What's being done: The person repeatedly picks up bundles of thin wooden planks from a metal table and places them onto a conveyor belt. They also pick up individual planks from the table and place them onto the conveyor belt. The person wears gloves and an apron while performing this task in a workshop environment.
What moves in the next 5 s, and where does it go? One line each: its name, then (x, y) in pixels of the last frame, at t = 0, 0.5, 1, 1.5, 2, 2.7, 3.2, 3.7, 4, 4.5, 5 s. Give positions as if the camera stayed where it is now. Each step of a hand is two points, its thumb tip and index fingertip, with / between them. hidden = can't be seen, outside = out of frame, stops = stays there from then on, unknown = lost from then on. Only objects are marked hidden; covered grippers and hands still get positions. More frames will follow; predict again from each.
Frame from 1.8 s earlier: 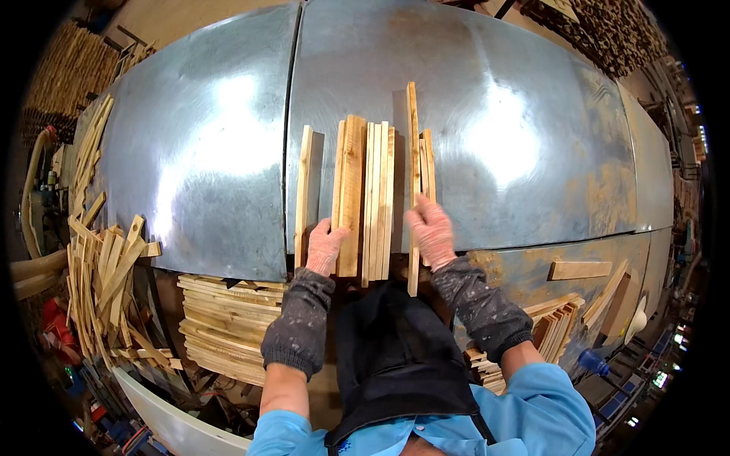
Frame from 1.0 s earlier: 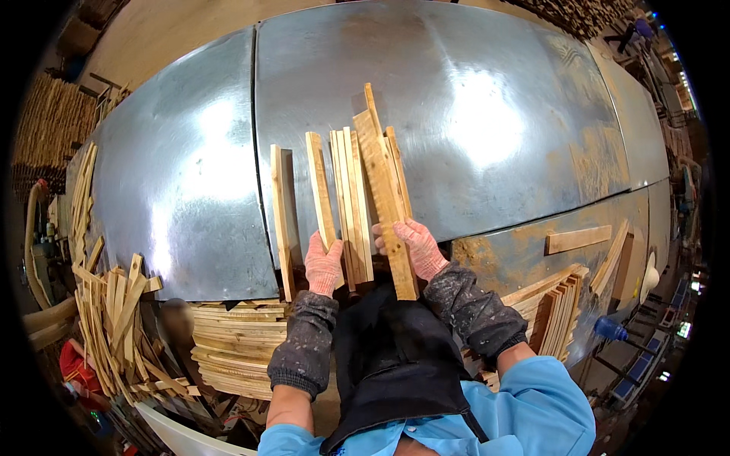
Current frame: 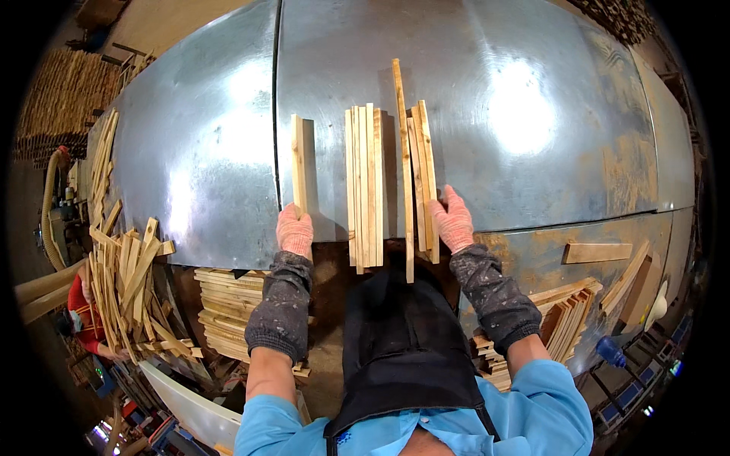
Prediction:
small bundle of pale wooden planks: (365, 186) (364, 175) (372, 172) (368, 176) (365, 173) (349, 207) (349, 340) (298, 403) (274, 442) (253, 448) (254, 449)
bundle of uneven-length wooden planks: (417, 177) (411, 164) (409, 162) (430, 163) (480, 250) (524, 325) (523, 317) (530, 304) stops
single pale wooden plank: (299, 177) (344, 164) hidden hidden hidden hidden hidden hidden hidden hidden hidden
left hand: (305, 215)/(296, 207) (386, 211)/(342, 178) (402, 218)/(358, 180) (404, 214)/(354, 175) (387, 205)/(356, 173) (360, 225)/(336, 184) (359, 374)/(344, 337) (321, 429)/(285, 402) (295, 453)/(267, 447) (259, 449)/(248, 452) outside
right hand: (430, 201)/(447, 187) (403, 204)/(439, 173) (407, 204)/(436, 166) (432, 207)/(454, 175) (466, 291)/(501, 271) (503, 357)/(531, 351) (506, 356)/(528, 348) (476, 327)/(493, 306) (373, 374)/(366, 355) (284, 453)/(272, 442) (258, 450)/(249, 435)

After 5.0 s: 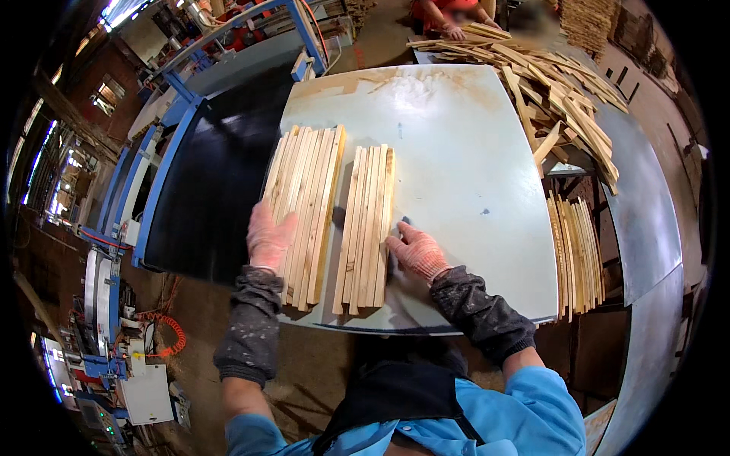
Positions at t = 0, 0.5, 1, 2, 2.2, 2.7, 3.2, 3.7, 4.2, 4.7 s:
small bundle of pale wooden planks: (366, 226) (344, 221) (271, 214) (267, 211) (270, 210) (252, 214) hidden hidden hidden hidden
wide bundle of pale wooden planks: (301, 213) (305, 216) (240, 211) (246, 209) (250, 209) (226, 210) (280, 182) stops
left hand: (294, 217)/(271, 201) (272, 226)/(267, 219) (219, 226)/(219, 215) (218, 227)/(214, 211) (221, 226)/(214, 210) (188, 222)/(189, 211) (245, 304)/(272, 308) (416, 387)/(425, 387) (523, 366)/(521, 367) (538, 317)/(524, 304)
right hand: (388, 241)/(403, 224) (340, 225)/(362, 213) (260, 217)/(288, 211) (265, 210)/(284, 206) (265, 208)/(287, 206) (270, 243)/(290, 228) (311, 335)/(335, 321) (415, 413)/(428, 404) (493, 413)/(494, 408) (567, 325)/(571, 320)

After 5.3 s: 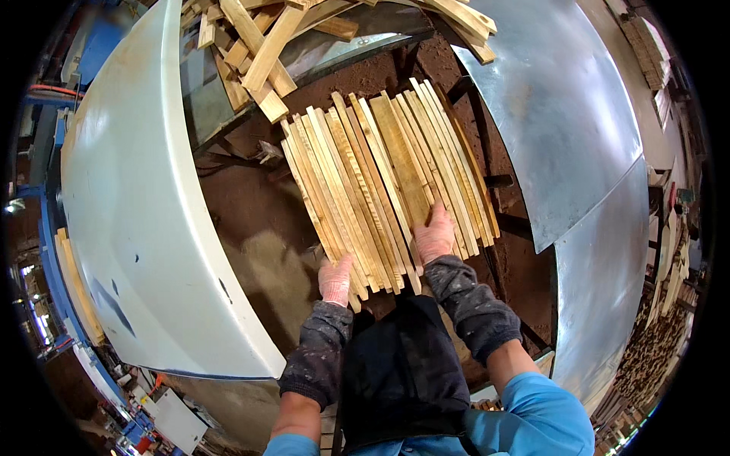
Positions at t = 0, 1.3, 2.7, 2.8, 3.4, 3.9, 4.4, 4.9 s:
bundle of yellowish wooden planks: (351, 203) (358, 204) (114, 363) (102, 362) (75, 345) (78, 308) (79, 295) (80, 295)
left hand: (350, 255)/(339, 254) (372, 263)/(352, 250) (176, 426)/(138, 389) (153, 415)/(122, 389) (94, 374)/(87, 360) (86, 332)/(84, 316) (88, 318)/(84, 301) (85, 313)/(85, 301)
right hand: (416, 226)/(436, 200) (395, 206)/(421, 191) (158, 373)/(160, 352) (126, 367)/(121, 346) (83, 348)/(80, 327) (86, 317)/(91, 305) (88, 307)/(86, 291) (86, 309)/(84, 291)

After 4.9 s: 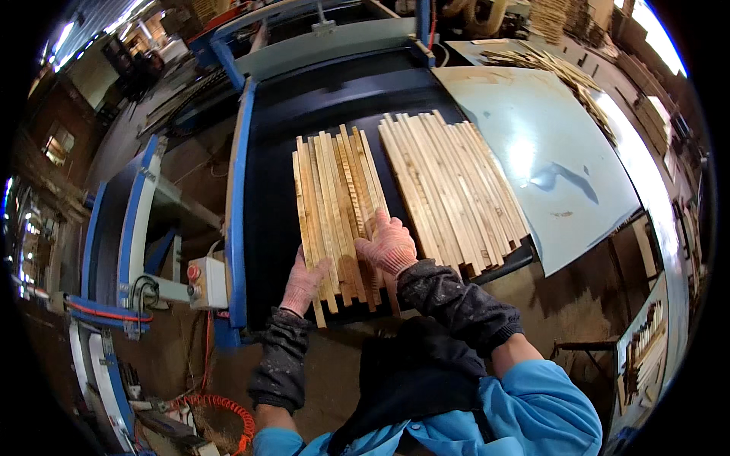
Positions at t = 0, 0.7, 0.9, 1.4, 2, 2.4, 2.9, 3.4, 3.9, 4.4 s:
bundle of yellowish wooden planks: (342, 220) (326, 204) stops
large bundle of mixed-tone wooden planks: (596, 192) (596, 192) (596, 192) (596, 192) (596, 192) (596, 192) (571, 204) (568, 209) stops
left hand: (329, 258)/(315, 244) (373, 351)/(391, 335) (464, 360)/(474, 356) (582, 317)/(579, 321) (616, 259)/(613, 263) (608, 235)/(603, 240) (581, 225)/(572, 231) (581, 217)/(573, 225) stops
right hand: (357, 245)/(385, 209) (349, 309)/(348, 281) (447, 338)/(434, 322) (576, 326)/(568, 318) (624, 274)/(616, 274) (620, 245)/(612, 247) (617, 205)/(619, 202) (609, 198)/(608, 201) (610, 202)/(608, 207) (610, 201)/(608, 201)

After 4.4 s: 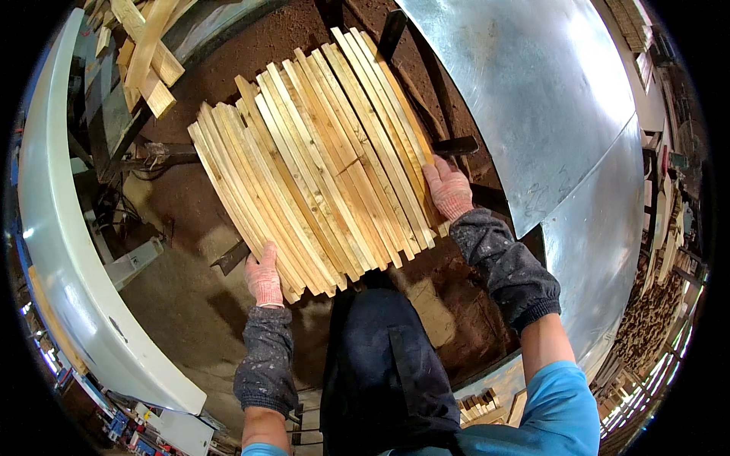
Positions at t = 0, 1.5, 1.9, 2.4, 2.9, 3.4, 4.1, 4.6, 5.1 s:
large bundle of mixed-tone wooden planks: (319, 168) (331, 226) (323, 230) (293, 241) (271, 271) (199, 404) (91, 302) (78, 301) (77, 303)
left hand: (271, 242)/(265, 247) (302, 299)/(299, 280) (293, 310)/(286, 288) (273, 330)/(262, 298) (266, 375)/(239, 336) (199, 409)/(195, 391) (94, 317)/(89, 297) (96, 319)/(77, 292) (100, 331)/(86, 296)
right hand: (424, 167)/(433, 156) (432, 228)/(435, 221) (437, 225)/(439, 219) (451, 227)/(444, 222) (453, 233)/(442, 213) (283, 376)/(288, 343) (105, 301)/(120, 263) (110, 338)/(93, 316) (132, 358)/(142, 352)

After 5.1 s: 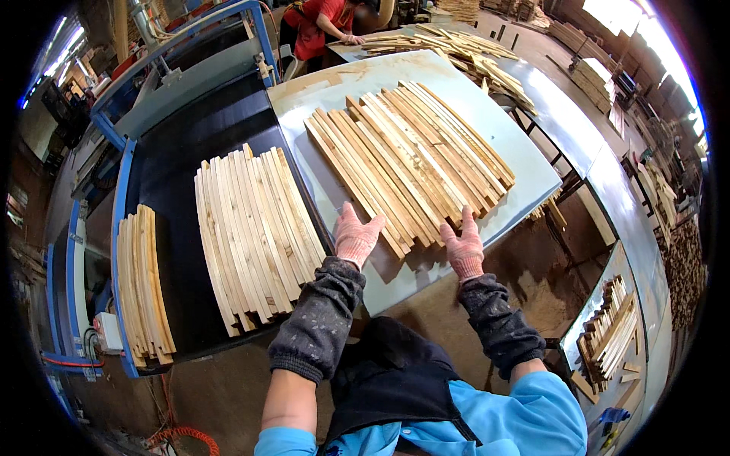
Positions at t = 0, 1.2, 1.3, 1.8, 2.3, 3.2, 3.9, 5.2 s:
large bundle of mixed-tone wooden planks: (408, 163) (306, 180) (248, 195) (174, 270) (186, 268) (178, 278) (172, 267) (174, 268)
brownish wooden plank: hidden hidden hidden (336, 174) (336, 174) (336, 174) (407, 155) (352, 165)
left hand: (383, 218)/(344, 204) (299, 220)/(262, 180) (240, 240)/(213, 198) (164, 293)/(159, 272) (177, 290)/(177, 283) (169, 294)/(170, 286) (205, 288)/(186, 262) (204, 260)/(204, 241)
right hand: (441, 226)/(467, 207) (344, 178)/(357, 176) (289, 197)/(304, 193) (180, 267)/(208, 256) (192, 276)/(212, 244) (259, 272)/(283, 245) (452, 219)/(481, 206) (380, 209)/(390, 207)

